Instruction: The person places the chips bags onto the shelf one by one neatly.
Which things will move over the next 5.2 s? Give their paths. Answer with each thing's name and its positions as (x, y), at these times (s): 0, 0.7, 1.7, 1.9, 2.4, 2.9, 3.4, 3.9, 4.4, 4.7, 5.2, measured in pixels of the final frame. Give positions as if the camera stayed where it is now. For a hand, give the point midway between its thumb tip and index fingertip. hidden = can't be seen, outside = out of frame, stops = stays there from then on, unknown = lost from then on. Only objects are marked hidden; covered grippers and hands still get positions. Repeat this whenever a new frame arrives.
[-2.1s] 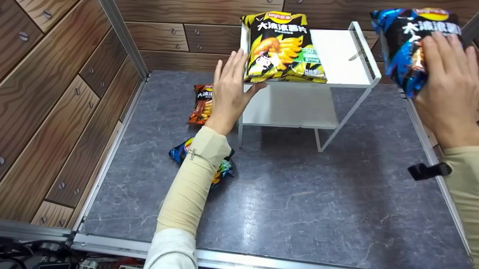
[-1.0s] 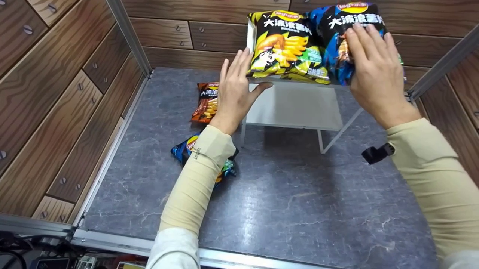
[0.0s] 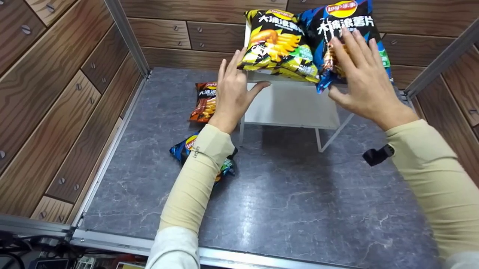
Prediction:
left hand: (266, 76) (266, 76) (265, 75) (265, 74) (261, 74) (236, 93) (225, 124) (233, 157) (236, 167) (234, 165) (228, 166)
right hand: (337, 69) (378, 70) (372, 85) (374, 85) (373, 86) (375, 84) (374, 84) (374, 84) (374, 80) (372, 77) (372, 76)

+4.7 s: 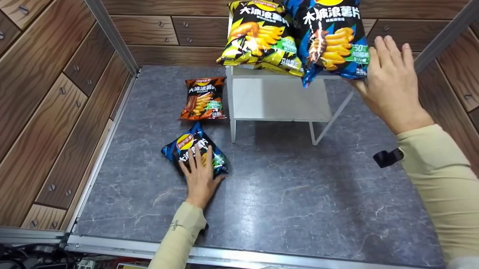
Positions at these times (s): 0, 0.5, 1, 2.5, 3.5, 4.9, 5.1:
blue chips bag: (195, 154) (194, 153) (194, 154) (204, 158) (235, 153) (277, 120) (283, 115)
left hand: (225, 164) (220, 164) (217, 166) (211, 166) (238, 160) (283, 129) (292, 124)

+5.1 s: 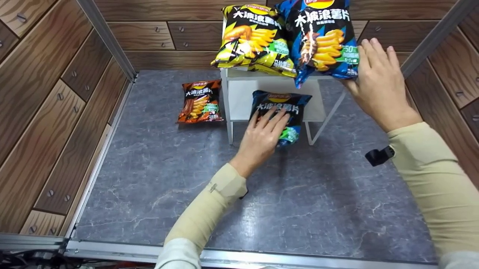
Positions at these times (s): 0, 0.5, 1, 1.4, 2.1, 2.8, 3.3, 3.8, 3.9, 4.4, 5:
blue chips bag: (278, 116) (286, 104) (291, 101) (297, 99) (302, 99) stops
left hand: (288, 125) (299, 114) (307, 116) (313, 117) (317, 112) (321, 113) (322, 112) (305, 119) (301, 121) (278, 133) (237, 130)

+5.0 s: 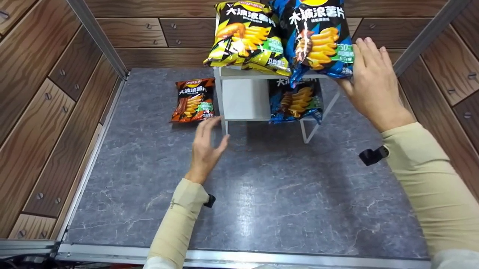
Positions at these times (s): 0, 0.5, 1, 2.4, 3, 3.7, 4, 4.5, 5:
red-orange chips bag: (195, 101) (195, 101) (194, 101) (195, 100) (195, 100) (195, 102) (195, 106) (195, 114) (194, 129)
left hand: (231, 130) (215, 119) (219, 117) (213, 114) (215, 116) (216, 119) (214, 125) (214, 135) (214, 151)

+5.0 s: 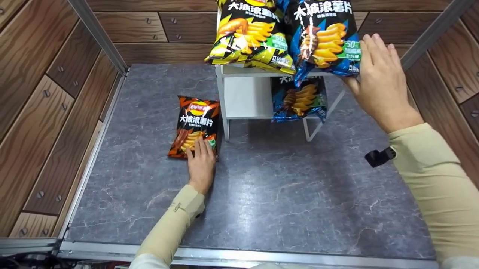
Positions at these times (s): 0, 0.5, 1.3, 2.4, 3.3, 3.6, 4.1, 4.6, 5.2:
red-orange chips bag: (195, 128) (199, 135) (199, 133) (199, 136) (195, 151) (199, 155) (217, 148) (240, 143) (260, 118)
left hand: (215, 149) (222, 155) (213, 145) (196, 149) (186, 163) (189, 165) (209, 155) (232, 147) (248, 123)

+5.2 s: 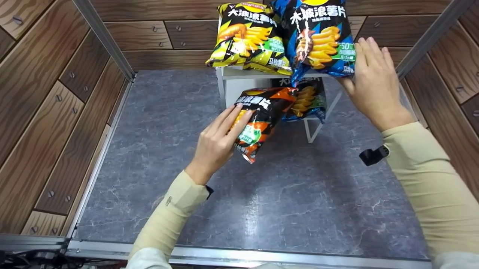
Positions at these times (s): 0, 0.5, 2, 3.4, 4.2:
red-orange chips bag: (259, 118) (257, 105) (256, 99) stops
left hand: (247, 123) (258, 109) (270, 111) (239, 66) (235, 75)

